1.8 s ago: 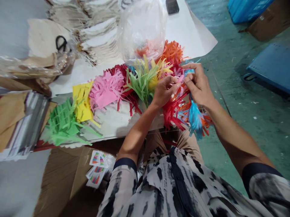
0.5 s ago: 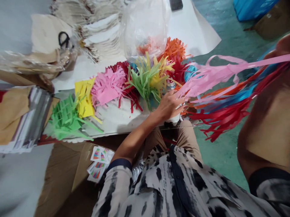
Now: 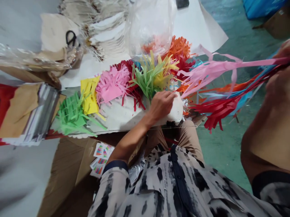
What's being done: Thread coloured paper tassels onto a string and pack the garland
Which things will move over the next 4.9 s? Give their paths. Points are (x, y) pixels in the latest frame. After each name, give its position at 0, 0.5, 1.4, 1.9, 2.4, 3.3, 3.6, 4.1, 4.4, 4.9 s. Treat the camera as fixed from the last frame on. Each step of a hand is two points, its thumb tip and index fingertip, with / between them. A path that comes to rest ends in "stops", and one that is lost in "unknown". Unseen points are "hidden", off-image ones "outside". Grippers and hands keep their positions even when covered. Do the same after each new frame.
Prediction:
multicoloured tassel garland: hidden (213, 102) (203, 103) (201, 102) (197, 109) (190, 112) (190, 114) (189, 114) (188, 114) (190, 109)
white string: hidden (273, 24) (230, 45) (227, 49) (202, 60) (189, 72) (184, 76) (187, 78) (189, 73) (194, 62)
yellow paper tassel: (162, 71) (162, 71) (158, 72) (149, 11) (180, 96) (170, 99) (171, 98) (173, 101) (168, 109) (174, 105)
left hand: (172, 99)/(176, 98) (142, 91)/(144, 91) (164, 69)/(157, 66) outside (188, 87)/(186, 83) (177, 78)/(175, 84) (178, 75)/(176, 82) (183, 81)/(180, 86) (186, 85)/(182, 90) (183, 95)/(182, 93)

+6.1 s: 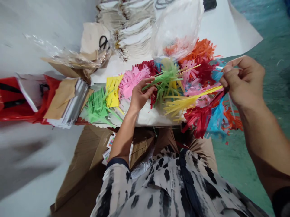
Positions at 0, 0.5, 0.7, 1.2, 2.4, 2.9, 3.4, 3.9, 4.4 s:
multicoloured tassel garland: (208, 112) (208, 113) (209, 112) (206, 115) (205, 114) (203, 113) (202, 113) (201, 114) (199, 114)
white string: (220, 68) (219, 70) (217, 71) (204, 84) (199, 80) (197, 81) (197, 80) (196, 82) hidden
yellow paper tassel: (186, 102) (185, 103) (189, 103) (182, 113) (183, 108) (182, 109) (183, 109) (181, 112) (177, 117)
light green paper tassel: (165, 77) (155, 56) (173, 93) (181, 101) (179, 97) (178, 100) (178, 102) (179, 101) (180, 97)
left hand: (158, 86)/(153, 79) (139, 53)/(142, 52) (182, 82)/(189, 74) (201, 90)/(199, 93) (193, 79)/(188, 84) (191, 81)/(188, 86) (189, 81)/(186, 85) (193, 85)/(189, 87) (195, 93)/(194, 92)
right hand: (224, 68)/(225, 70) (223, 69)/(226, 73) (219, 71)/(221, 76) (196, 85)/(201, 88) (205, 78)/(198, 78) (203, 80)/(202, 62) (203, 79)/(201, 64) (199, 80)/(193, 73) (192, 86)/(196, 90)

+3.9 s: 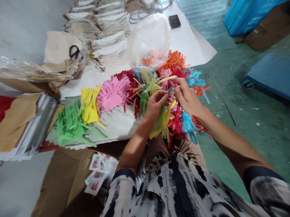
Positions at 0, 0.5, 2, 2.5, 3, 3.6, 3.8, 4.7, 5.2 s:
multicoloured tassel garland: (182, 119) (181, 119) (186, 122) (180, 117) (191, 122) (189, 124) (191, 125) (187, 118) (190, 119)
white string: (173, 90) hidden (194, 79) (231, 78) (260, 90) (215, 88) (210, 87) (210, 76) (197, 76)
yellow paper tassel: (164, 119) (162, 124) (170, 130) hidden hidden hidden hidden hidden hidden
light green paper tassel: (162, 108) (162, 104) (167, 123) (169, 120) (175, 111) (173, 111) (175, 111) (183, 112) (186, 113)
orange paper tassel: hidden hidden hidden hidden (193, 93) (193, 93) (193, 93) (185, 76) (197, 87)
left hand: (171, 93)/(168, 95) (174, 100)/(173, 99) (198, 110)/(193, 109) (188, 111)/(185, 110) (203, 110)/(203, 103) (197, 114)/(201, 105) (201, 110)/(200, 105) (175, 69)/(174, 66) (194, 87)/(191, 83)
right hand: (175, 89)/(169, 82) (170, 94)/(175, 97) (190, 86)/(192, 92) (252, 53)/(249, 63) outside/(288, 72) (210, 92)/(205, 99) (208, 92)/(203, 99) (216, 69)/(206, 79) (203, 75)/(196, 84)

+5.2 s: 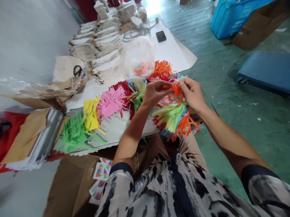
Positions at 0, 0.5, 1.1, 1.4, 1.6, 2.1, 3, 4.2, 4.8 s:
white string: (175, 81) (173, 87) (170, 89) (169, 90) (168, 91) (170, 90) (169, 89) (168, 92) (167, 93)
orange paper tassel: (175, 90) (172, 96) (171, 98) (169, 99) (167, 99) (168, 99) (167, 99) stops
left hand: (173, 91)/(172, 88) (173, 89)/(172, 87) (170, 91)/(169, 91) (167, 91)/(167, 91) (165, 88)/(164, 90) (171, 92)/(166, 91) (169, 92)/(163, 91) (167, 92)/(163, 91) (167, 93)/(163, 92)
right hand: (178, 80)/(176, 88) (173, 87)/(175, 95) (172, 89)/(173, 95) (171, 90)/(172, 96) (169, 92)/(169, 96) (171, 86)/(172, 95) (174, 93)/(174, 98) (167, 93)/(176, 102) (169, 97)/(173, 103)

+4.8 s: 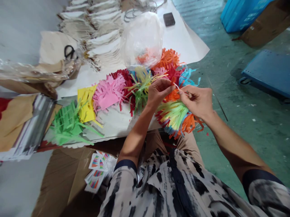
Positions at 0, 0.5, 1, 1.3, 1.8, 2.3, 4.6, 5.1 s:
multicoloured tassel garland: (179, 116) (178, 116) (179, 116) (179, 116) (179, 116) (184, 116) (183, 112) hidden
white string: (177, 86) (178, 89) (181, 86) (182, 88) (192, 88) (203, 88) (223, 85) hidden
light green paper tassel: (175, 111) (175, 111) (176, 111) (177, 111) (178, 111) (181, 114) (181, 107) hidden
orange paper tassel: (173, 96) (173, 96) (175, 95) (176, 95) (176, 93) (166, 95) (182, 83) hidden
blue paper tassel: (186, 76) (186, 76) (186, 76) (186, 76) (186, 76) (186, 76) (162, 42) (170, 57)
left hand: (176, 87)/(171, 85) (179, 89)/(171, 86) (180, 91)/(171, 85) (180, 92)/(173, 83) (179, 93)/(176, 87) (190, 100)/(189, 102) (151, 18)/(167, 31) unknown
right hand: (179, 91)/(181, 99) (179, 92)/(183, 100) (184, 87)/(181, 92) (180, 90)/(181, 90) (179, 90)/(179, 90) (228, 58)/(229, 64) (277, 57)/(269, 55) unknown

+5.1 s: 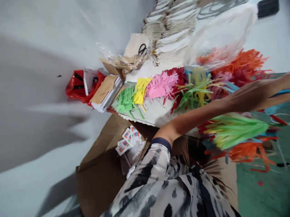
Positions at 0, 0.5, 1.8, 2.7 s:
multicoloured tassel garland: hidden hidden (240, 133) (246, 136)
orange paper tassel: hidden hidden (270, 104) (283, 113)
blue paper tassel: (261, 60) (268, 86) outside outside

